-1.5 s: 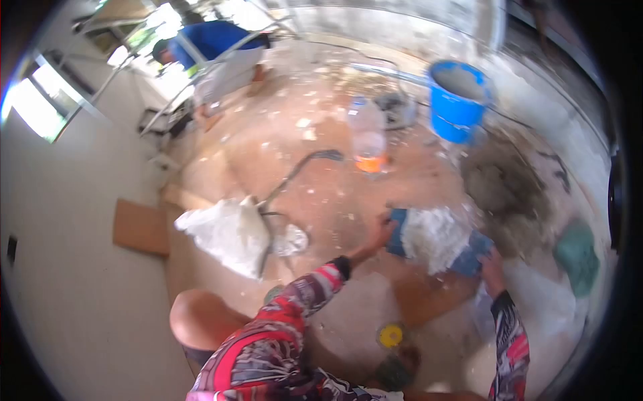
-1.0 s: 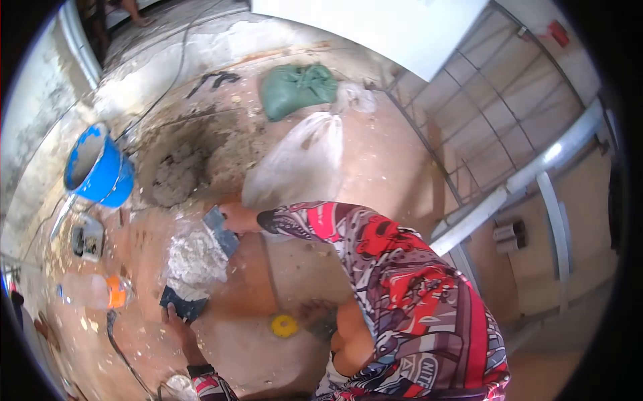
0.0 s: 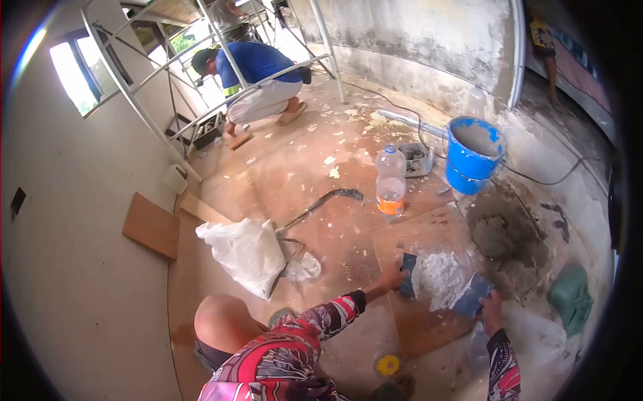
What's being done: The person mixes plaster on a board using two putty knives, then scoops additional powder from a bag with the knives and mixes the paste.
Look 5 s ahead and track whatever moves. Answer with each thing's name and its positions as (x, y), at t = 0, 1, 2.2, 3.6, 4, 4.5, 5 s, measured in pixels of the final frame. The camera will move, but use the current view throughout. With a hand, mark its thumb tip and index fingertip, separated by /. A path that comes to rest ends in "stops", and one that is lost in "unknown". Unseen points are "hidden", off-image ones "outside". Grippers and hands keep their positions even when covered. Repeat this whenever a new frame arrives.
dark steel putty knife: (408, 274) (427, 262) (446, 276) (453, 268) (448, 277) (430, 249) (456, 274)
blue-gray steel putty knife: (472, 296) (474, 292) (476, 293) (470, 274) (475, 277) (478, 289) (482, 291)
left hand: (409, 270)/(407, 270) (425, 260)/(423, 256) (436, 274)/(444, 275) (443, 270)/(441, 271) (437, 276)/(441, 278) (432, 243)/(428, 246) (449, 268)/(453, 270)
right hand: (481, 299)/(483, 292) (482, 295)/(484, 288) (483, 295)/(484, 291) (475, 272)/(478, 269) (480, 278)/(485, 277) (484, 290)/(487, 290) (487, 292)/(491, 292)

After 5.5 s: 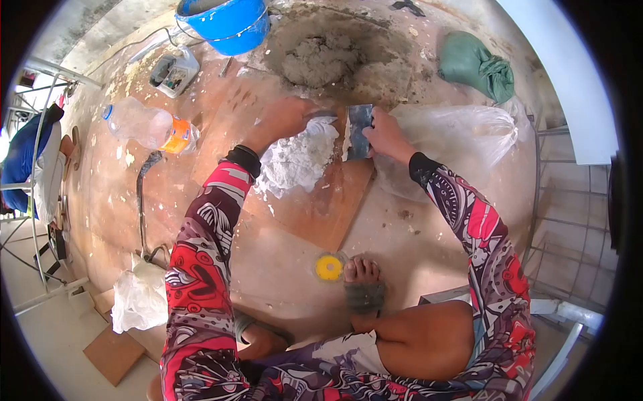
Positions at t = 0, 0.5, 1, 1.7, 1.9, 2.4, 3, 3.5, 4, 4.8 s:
dark steel putty knife: (320, 114) (280, 152) (268, 180) (270, 147) (250, 153) (297, 129) (274, 150) (281, 197) (295, 152) (273, 124)
blue-gray steel putty knife: (358, 132) (335, 144) (316, 142) (327, 130) (338, 140) (339, 137) (338, 137) (325, 144) (311, 127) (336, 136)
left hand: (309, 116)/(316, 111) (260, 151)/(268, 147) (263, 178)/(268, 178) (274, 160)/(279, 158) (242, 151)/(244, 149) (281, 139)/(282, 137) (264, 160)/(262, 158) (276, 196)/(283, 196) (283, 156)/(282, 157) (272, 120)/(269, 125)
right hand: (366, 129)/(370, 122) (345, 141)/(345, 130) (319, 139)/(322, 125) (335, 124)/(342, 118) (347, 135)/(352, 128) (346, 135)/(350, 128) (347, 135)/(352, 126) (329, 135)/(329, 127) (315, 121)/(320, 113) (344, 132)/(348, 121)

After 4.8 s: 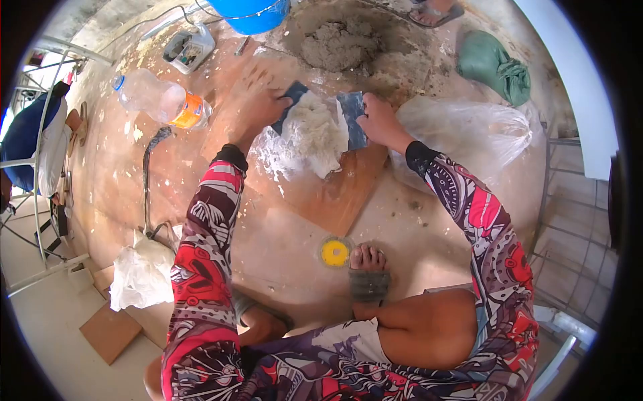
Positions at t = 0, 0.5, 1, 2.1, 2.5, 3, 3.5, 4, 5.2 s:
dark steel putty knife: (289, 103) (316, 129) (260, 149) (283, 104) (326, 118) (251, 126) (314, 138) (287, 187) (290, 136)
blue-gray steel putty knife: (352, 120) (357, 119) (359, 118) (355, 121) (361, 122) (351, 130) (343, 110) (343, 144) (352, 125)
left hand: (289, 100)/(285, 104) (295, 137)/(305, 133) (254, 149)/(253, 156) (273, 111)/(276, 106) (308, 126)/(320, 122) (243, 120)/(241, 124) (302, 145)/(305, 142) (282, 184)/(287, 185) (278, 147)/(280, 144)
right hand: (360, 117)/(365, 106) (365, 117)/(370, 109) (369, 114)/(371, 106) (364, 114)/(371, 107) (371, 118)/(377, 109) (360, 125)/(362, 115) (350, 108)/(351, 101) (354, 140)/(357, 131) (364, 118)/(368, 109)

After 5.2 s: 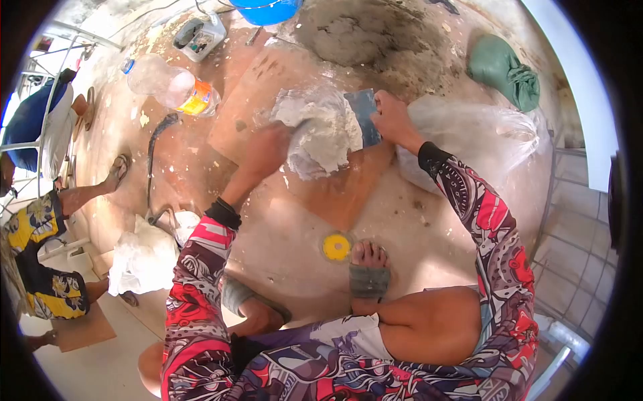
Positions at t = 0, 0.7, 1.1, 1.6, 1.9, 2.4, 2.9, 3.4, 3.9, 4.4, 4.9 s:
dark steel putty knife: (299, 126) (332, 136) (267, 149) (302, 134) (324, 120) (317, 115) (331, 133) (315, 117) (309, 126) (319, 124) (327, 124)
blue-gray steel putty knife: (362, 118) (360, 126) (362, 125) (337, 104) (350, 106) (349, 104) (342, 103) (338, 103) (326, 97) (309, 104) (311, 103)
left hand: (287, 137)/(289, 134) (317, 146)/(327, 142) (263, 149)/(265, 148) (300, 130)/(299, 141) (307, 133)/(316, 127) (290, 120)/(310, 111) (313, 144)/(333, 136) (297, 134)/(316, 120) (293, 145)/(311, 130) (309, 141)/(318, 132) (311, 141)/(322, 128)
right hand: (374, 112)/(378, 104) (367, 122)/(371, 113) (373, 118)/(374, 106) (346, 101)/(346, 87) (358, 102)/(360, 92) (362, 100)/(356, 89) (350, 94)/(338, 83) (350, 98)/(335, 88) (345, 94)/(327, 87) (329, 102)/(314, 98) (334, 103)/(317, 98)

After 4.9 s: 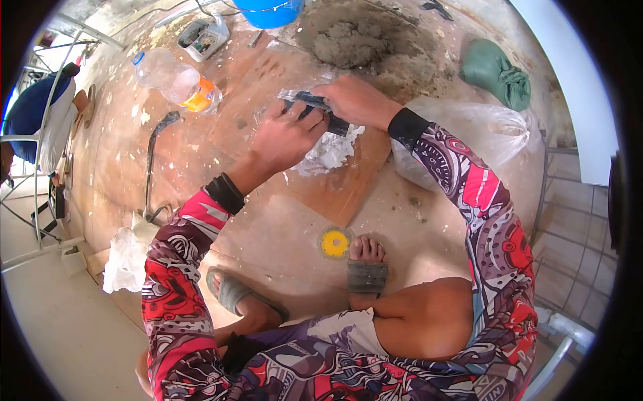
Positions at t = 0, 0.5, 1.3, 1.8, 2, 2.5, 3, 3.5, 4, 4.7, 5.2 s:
dark steel putty knife: (323, 118) (282, 116) (303, 107) (308, 121) (288, 127) (284, 115) (286, 123) (292, 135) (280, 108) (287, 108) (298, 130)
blue-gray steel putty knife: (309, 100) (340, 76) (320, 109) (326, 110) (333, 114) (323, 119) (315, 131) (313, 141) (340, 84) (290, 93) (316, 94)
left hand: (309, 134)/(319, 122) (281, 126)/(289, 119) (301, 115)/(300, 121) (298, 124)/(295, 131) (273, 126)/(273, 136) (262, 122)/(264, 117) (266, 129)/(273, 122) (283, 138)/(290, 130) (262, 122)/(264, 116) (288, 135)/(295, 127) (288, 152)/(292, 146)
right hand: (331, 100)/(315, 95) (357, 73)/(351, 62) (324, 127)/(329, 114) (338, 114)/(343, 104) (347, 110)/(349, 103) (349, 132)/(342, 127) (346, 142)/(342, 137) (347, 146)/(344, 142) (368, 86)/(367, 76) (312, 114)/(316, 106) (337, 102)/(337, 98)

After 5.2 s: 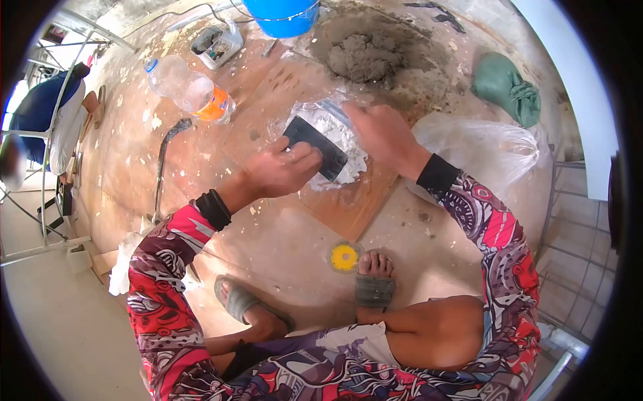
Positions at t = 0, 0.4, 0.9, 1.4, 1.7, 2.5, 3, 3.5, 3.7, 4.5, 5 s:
dark steel putty knife: (315, 147) (323, 151) (284, 142) (307, 143) (304, 147) (301, 151) (299, 133) (301, 138) (300, 140) (318, 145) (309, 117)
blue-gray steel putty knife: (335, 112) (339, 118) (344, 125) (338, 140) (328, 158) (371, 112) (333, 140) (329, 141) (355, 136) (359, 121) (348, 130)
left hand: (304, 169)/(308, 164) (318, 172)/(324, 166) (257, 159)/(268, 146) (277, 160)/(287, 148) (285, 143)/(292, 136) (289, 139)/(281, 152) (295, 136)/(300, 145) (296, 147)/(304, 155) (290, 149)/(297, 158) (301, 133)/(313, 132) (298, 118)/(308, 117)
right hand: (355, 121)/(355, 117) (336, 147)/(331, 135) (376, 134)/(371, 128) (370, 154)/(365, 148) (367, 168)/(363, 164) (394, 111)/(396, 104) (353, 155)/(346, 139) (349, 173)/(348, 161) (365, 152)/(363, 141) (374, 126)/(373, 118) (369, 134)/(367, 122)

